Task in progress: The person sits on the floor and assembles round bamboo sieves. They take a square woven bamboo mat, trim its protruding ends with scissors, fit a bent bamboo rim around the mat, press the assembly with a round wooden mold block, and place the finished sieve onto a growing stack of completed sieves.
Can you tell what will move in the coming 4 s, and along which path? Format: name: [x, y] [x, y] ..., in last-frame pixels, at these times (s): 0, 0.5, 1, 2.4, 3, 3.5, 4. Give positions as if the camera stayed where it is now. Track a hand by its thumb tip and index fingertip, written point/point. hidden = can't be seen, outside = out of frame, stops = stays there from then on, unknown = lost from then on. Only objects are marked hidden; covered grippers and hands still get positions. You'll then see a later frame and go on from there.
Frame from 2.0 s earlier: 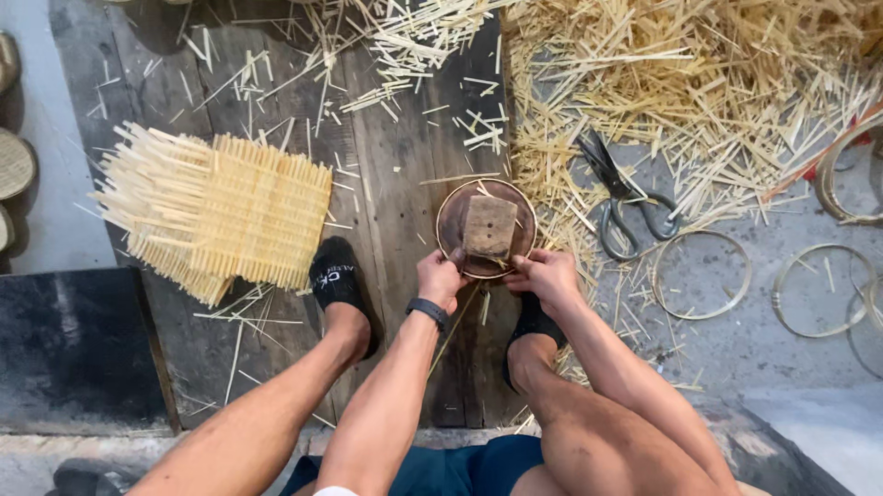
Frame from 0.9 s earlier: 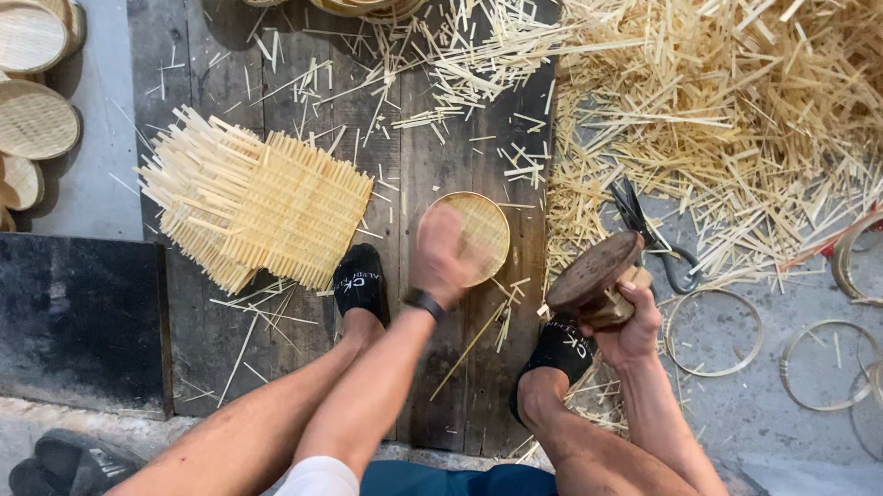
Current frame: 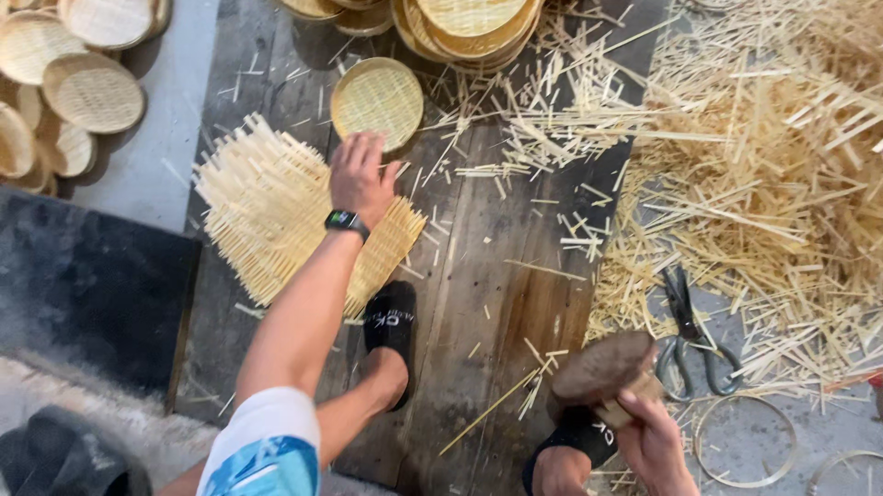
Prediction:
round wooden mold block: [608, 375] [543, 319] [537, 318] hidden hidden hidden hidden
woven bamboo mat: [338, 237] [351, 222] [300, 210] [541, 318] [537, 333] [544, 352] [544, 352]
bamboo rim ring: [745, 440] [745, 440] [745, 440] [745, 440] [745, 440] [745, 440] [696, 374]
left hand: [388, 165]/[376, 141] [327, 257]/[321, 258] [332, 269]/[290, 225] [496, 347]/[510, 340] [473, 298]/[469, 288] [424, 292]/[398, 264] [639, 391]/[643, 368]
right hand: [629, 394]/[613, 366] [591, 330]/[580, 314] [563, 323]/[572, 312] [608, 332]/[588, 322] [565, 323]/[575, 307] [680, 436]/[706, 437] [686, 442]/[690, 435]

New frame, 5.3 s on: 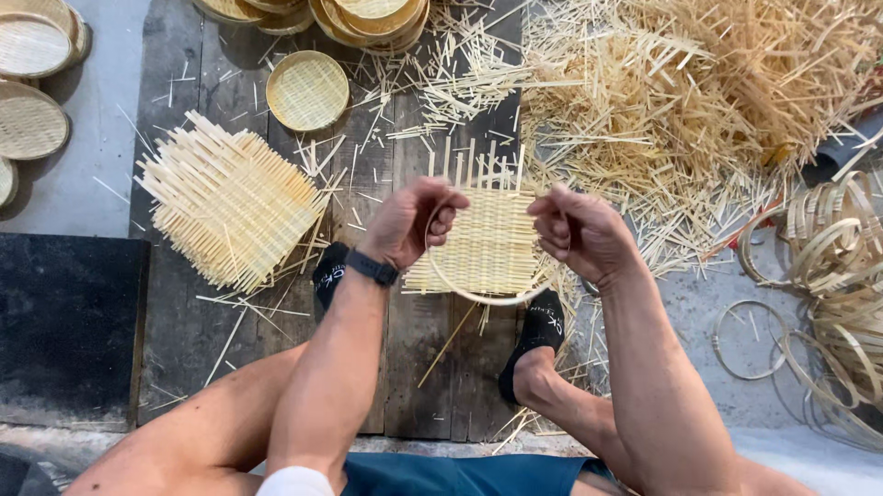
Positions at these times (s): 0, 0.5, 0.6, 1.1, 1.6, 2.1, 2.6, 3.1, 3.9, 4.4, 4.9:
bamboo rim ring: [490, 248] [493, 255] [489, 245] [466, 246] [464, 250] [467, 249] [470, 251] [478, 252] [473, 264] [469, 256] hidden
left hand: [443, 185]/[459, 203] [446, 178]/[438, 205] [437, 178]/[439, 203] [425, 235]/[420, 229] [423, 245]/[417, 238] [423, 245]/[417, 239] [428, 246]/[421, 240] [464, 218]/[463, 209] [464, 212]/[463, 218] [473, 231]/[462, 213] [449, 301]/[461, 289]
right hand: [559, 186]/[534, 212] [549, 194]/[531, 228] [553, 198]/[532, 215] [509, 239]/[512, 226] [509, 242]/[510, 234] [509, 241]/[511, 233] [512, 242]/[517, 234] [447, 297]/[458, 244] [475, 220]/[475, 216] [570, 192]/[567, 194] [596, 279]/[605, 262]

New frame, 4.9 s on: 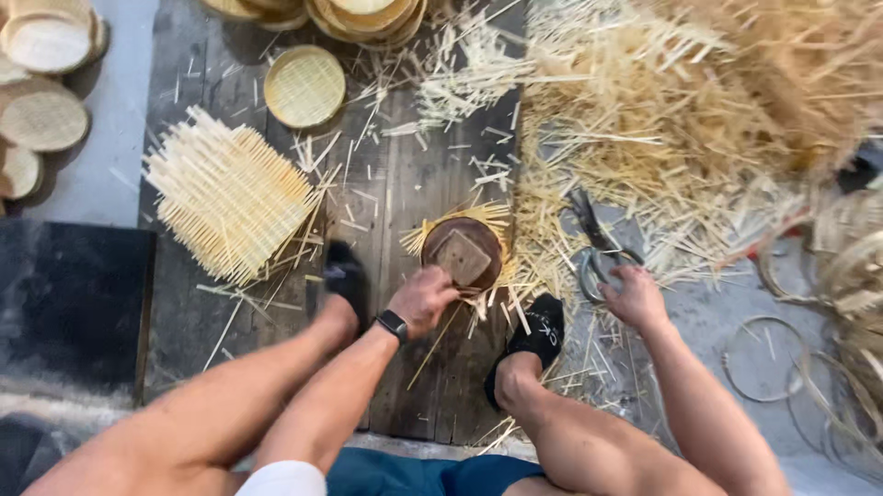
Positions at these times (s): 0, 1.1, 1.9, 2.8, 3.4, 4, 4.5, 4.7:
round wooden mold block: [462, 255] [475, 256] [478, 263] [470, 263] [479, 269] stops
woven bamboo mat: [462, 254] [473, 253] [476, 264] [469, 256] [476, 262] stops
large metal scissors: [599, 245] [544, 266] [549, 258] [551, 267] [543, 259] [548, 262] [542, 263] [537, 266]
left hand: [445, 301]/[457, 290] [486, 283]/[461, 229] [473, 285]/[472, 226] [494, 287]/[456, 232] [483, 298]/[482, 237] [485, 293]/[480, 235] [471, 298]/[497, 246] [470, 299]/[500, 252]
right hand: [602, 284]/[614, 267] [542, 295]/[571, 278] [555, 279]/[581, 267] [558, 285]/[580, 273] [555, 280]/[573, 263] [566, 273]/[576, 265] [550, 281]/[575, 264] [551, 280]/[571, 272]

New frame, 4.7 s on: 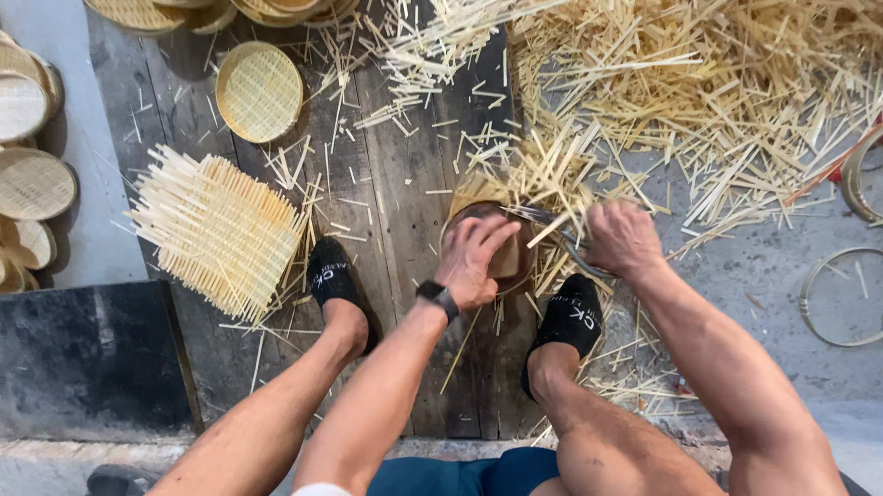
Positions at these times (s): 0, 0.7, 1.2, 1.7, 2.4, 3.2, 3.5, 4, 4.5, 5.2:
round wooden mold block: [494, 247] [491, 242] [496, 247] [495, 253] [505, 262] [502, 243] [498, 240] [550, 264] [588, 253] [627, 277]
woven bamboo mat: [491, 244] [489, 241] [494, 247] [496, 251] [507, 258] [502, 244] [495, 240] [480, 237] [450, 212] [254, 79]
large metal scissors: [563, 226] [571, 223] [584, 222] [638, 201] [648, 195] stops
left hand: [492, 280]/[515, 224] [516, 269]/[483, 210] [499, 288]/[514, 223] [482, 213]/[463, 199] [483, 210]/[474, 207] [473, 272]/[478, 264] [463, 259]/[463, 252] [443, 231]/[446, 224] [479, 252]/[482, 233] [300, 122]/[301, 110]
right hand: [583, 236]/[606, 221] [587, 237]/[608, 211] [595, 239]/[618, 222] [630, 232]/[667, 220] [546, 255]/[549, 255] [535, 267]/[531, 268] [545, 252]/[543, 254] [582, 251]/[552, 244] [623, 254]/[591, 239] [659, 277]/[632, 255]

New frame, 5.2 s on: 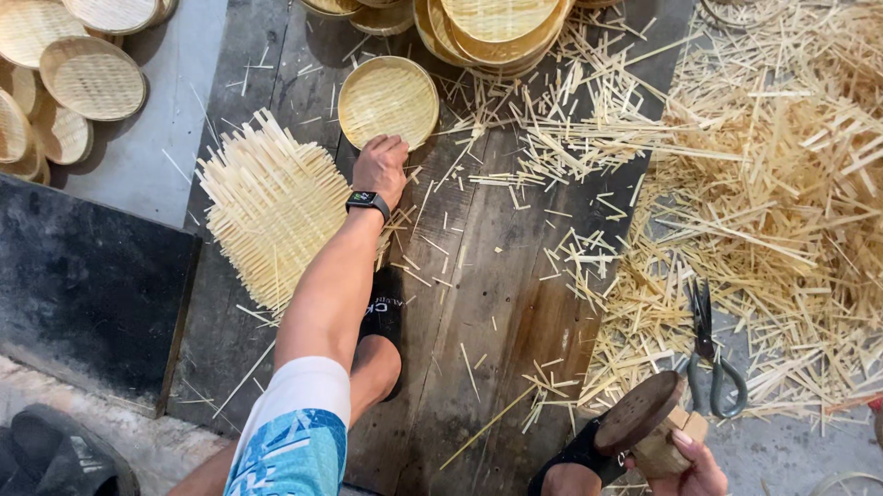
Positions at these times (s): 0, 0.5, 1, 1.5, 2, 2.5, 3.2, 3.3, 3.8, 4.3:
round wooden mold block: [650, 423] [615, 419] [567, 342] [538, 315] hidden hidden hidden hidden hidden hidden
woven bamboo mat: [279, 216] [279, 216] [279, 216] [292, 209] [547, 341] [532, 346] [553, 378] stops
left hand: [403, 154]/[409, 143] [400, 149]/[408, 139] [531, 302]/[536, 304] [340, 242]/[336, 227] [525, 392]/[542, 378] [467, 318]/[465, 306] [393, 276]/[378, 255] [462, 310]/[458, 290] [678, 379]/[683, 475] [554, 282]/[562, 339]
right hand: [685, 440]/[660, 403] [644, 433]/[608, 408] [624, 357]/[591, 341] [580, 345]/[568, 353] [592, 345]/[586, 335] [568, 358]/[574, 342] outside [789, 485]/[793, 480] outside [630, 378]/[636, 352]

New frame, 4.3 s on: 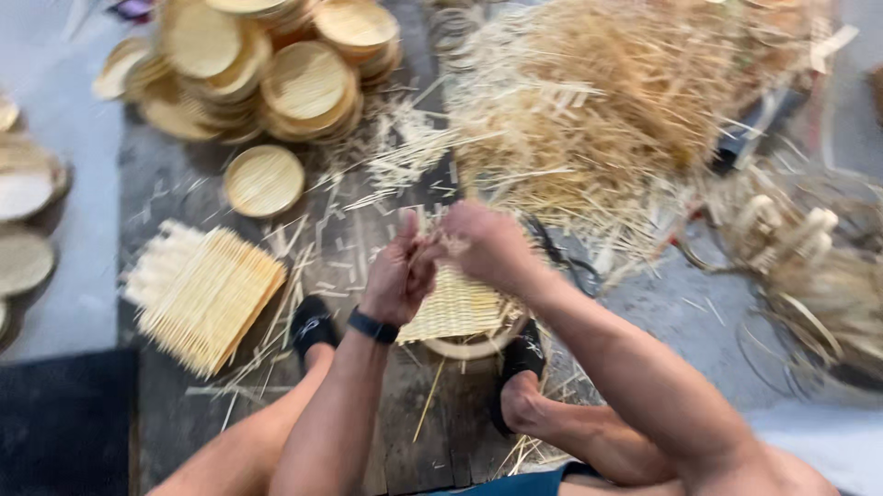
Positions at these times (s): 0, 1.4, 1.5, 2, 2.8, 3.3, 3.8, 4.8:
woven bamboo mat: [453, 300] [453, 300] [453, 300] [453, 300] [453, 300] [444, 286] stops
bamboo rim ring: [466, 303] [427, 284] [426, 283] [427, 287] [434, 293] [442, 286] [443, 283] hidden
left hand: [387, 214]/[409, 248] [398, 288]/[393, 284] [398, 290]/[393, 286] [398, 288]/[393, 284] [402, 294]/[396, 289] [427, 264]/[430, 258] [428, 264]/[431, 263] [432, 332]/[442, 320]
right hand: [442, 238]/[442, 226] [472, 278]/[476, 269] [473, 280]/[477, 271] [471, 276]/[474, 269] [471, 282]/[475, 275] [420, 351]/[419, 295] [433, 307]/[429, 277] [575, 276]/[576, 272]

